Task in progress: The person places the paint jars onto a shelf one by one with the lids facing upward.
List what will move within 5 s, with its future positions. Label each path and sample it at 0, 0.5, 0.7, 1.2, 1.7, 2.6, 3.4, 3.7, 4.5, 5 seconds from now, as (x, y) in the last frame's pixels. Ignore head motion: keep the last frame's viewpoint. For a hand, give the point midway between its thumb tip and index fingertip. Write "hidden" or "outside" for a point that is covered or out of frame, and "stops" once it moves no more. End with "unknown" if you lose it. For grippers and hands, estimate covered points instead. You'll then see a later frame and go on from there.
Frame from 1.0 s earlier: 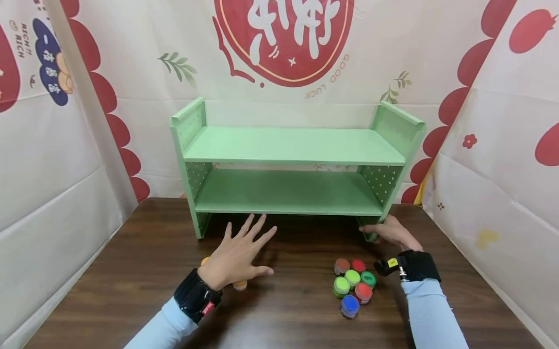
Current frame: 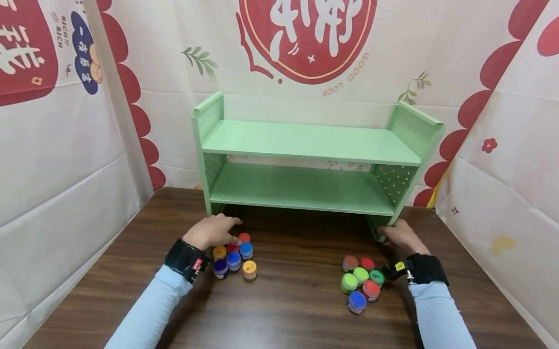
red paint jar: (232, 248) (232, 248) (232, 246) (230, 240) (230, 237) (239, 205) (225, 137) stops
left hand: (251, 233) (243, 245) (242, 243) (241, 236) (241, 237) (251, 206) (237, 134) (237, 131) (234, 131) (237, 161)

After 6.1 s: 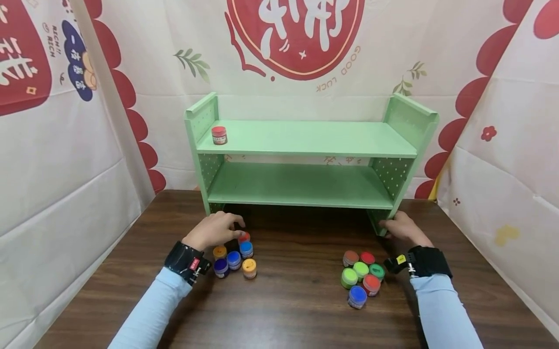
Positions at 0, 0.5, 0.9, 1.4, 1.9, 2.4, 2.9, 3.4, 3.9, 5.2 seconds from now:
coral red paint jar: (244, 238) (244, 236) (240, 234) (239, 233) (239, 224) (246, 210) (247, 183) (238, 140) (239, 136) (239, 135)
left hand: (254, 232) (253, 234) (252, 233) (247, 231) (247, 222) (257, 208) (256, 183) (248, 139) (250, 134) (241, 144)

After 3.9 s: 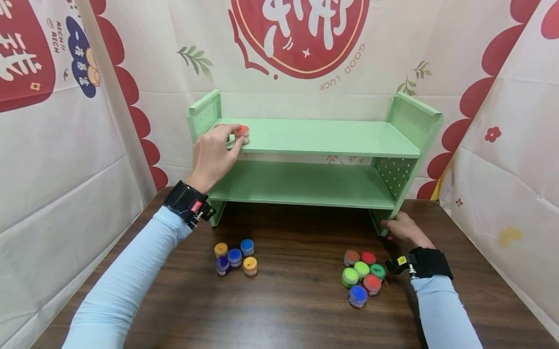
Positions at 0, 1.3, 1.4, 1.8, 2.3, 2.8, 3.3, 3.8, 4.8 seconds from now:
left hand: (253, 132) (244, 142) (245, 153) (251, 184) (252, 192) (259, 205) (258, 242) (259, 240) (260, 235)

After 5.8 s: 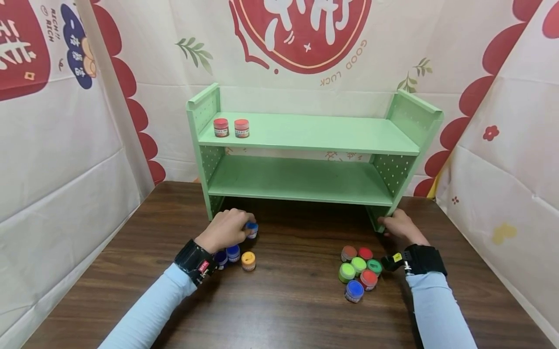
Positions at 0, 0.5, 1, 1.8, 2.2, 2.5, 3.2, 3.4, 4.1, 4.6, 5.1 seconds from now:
light blue paint jar: (252, 230) (255, 215) (260, 195) (266, 140) (266, 132) stops
left hand: (262, 226) (267, 214) (271, 193) (277, 137) (279, 129) (280, 127) (279, 125) (279, 127) (275, 141) (271, 178) (272, 198)

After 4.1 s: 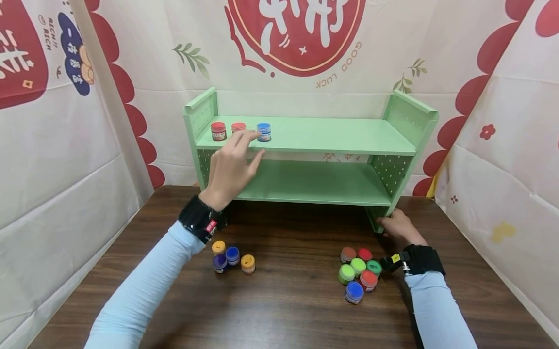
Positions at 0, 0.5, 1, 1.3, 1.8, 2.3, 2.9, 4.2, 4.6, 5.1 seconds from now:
orange-yellow paint jar: (248, 264) (248, 264) (248, 264) (248, 264) (249, 262) (254, 247) (254, 245) (259, 230) (266, 218) (274, 193)
left hand: (271, 144) (268, 181) (270, 200) (270, 226) (260, 263) (267, 246) (266, 245) (273, 230) (280, 218) (286, 192)

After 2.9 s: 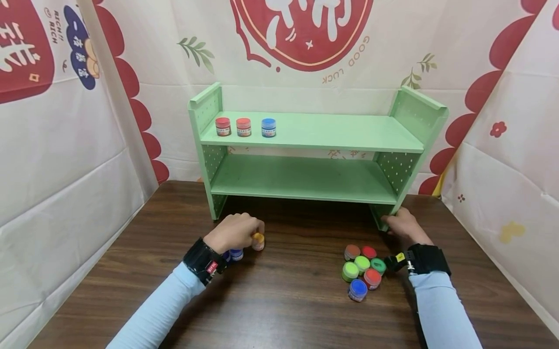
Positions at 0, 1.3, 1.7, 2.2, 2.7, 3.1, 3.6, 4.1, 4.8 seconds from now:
orange-yellow paint jar: (258, 241) (263, 226) (270, 214) (279, 190) (291, 143) (295, 132) stops
left hand: (270, 241) (277, 227) (284, 215) (291, 189) (303, 143) (309, 128) (309, 124) (306, 125) (287, 174)

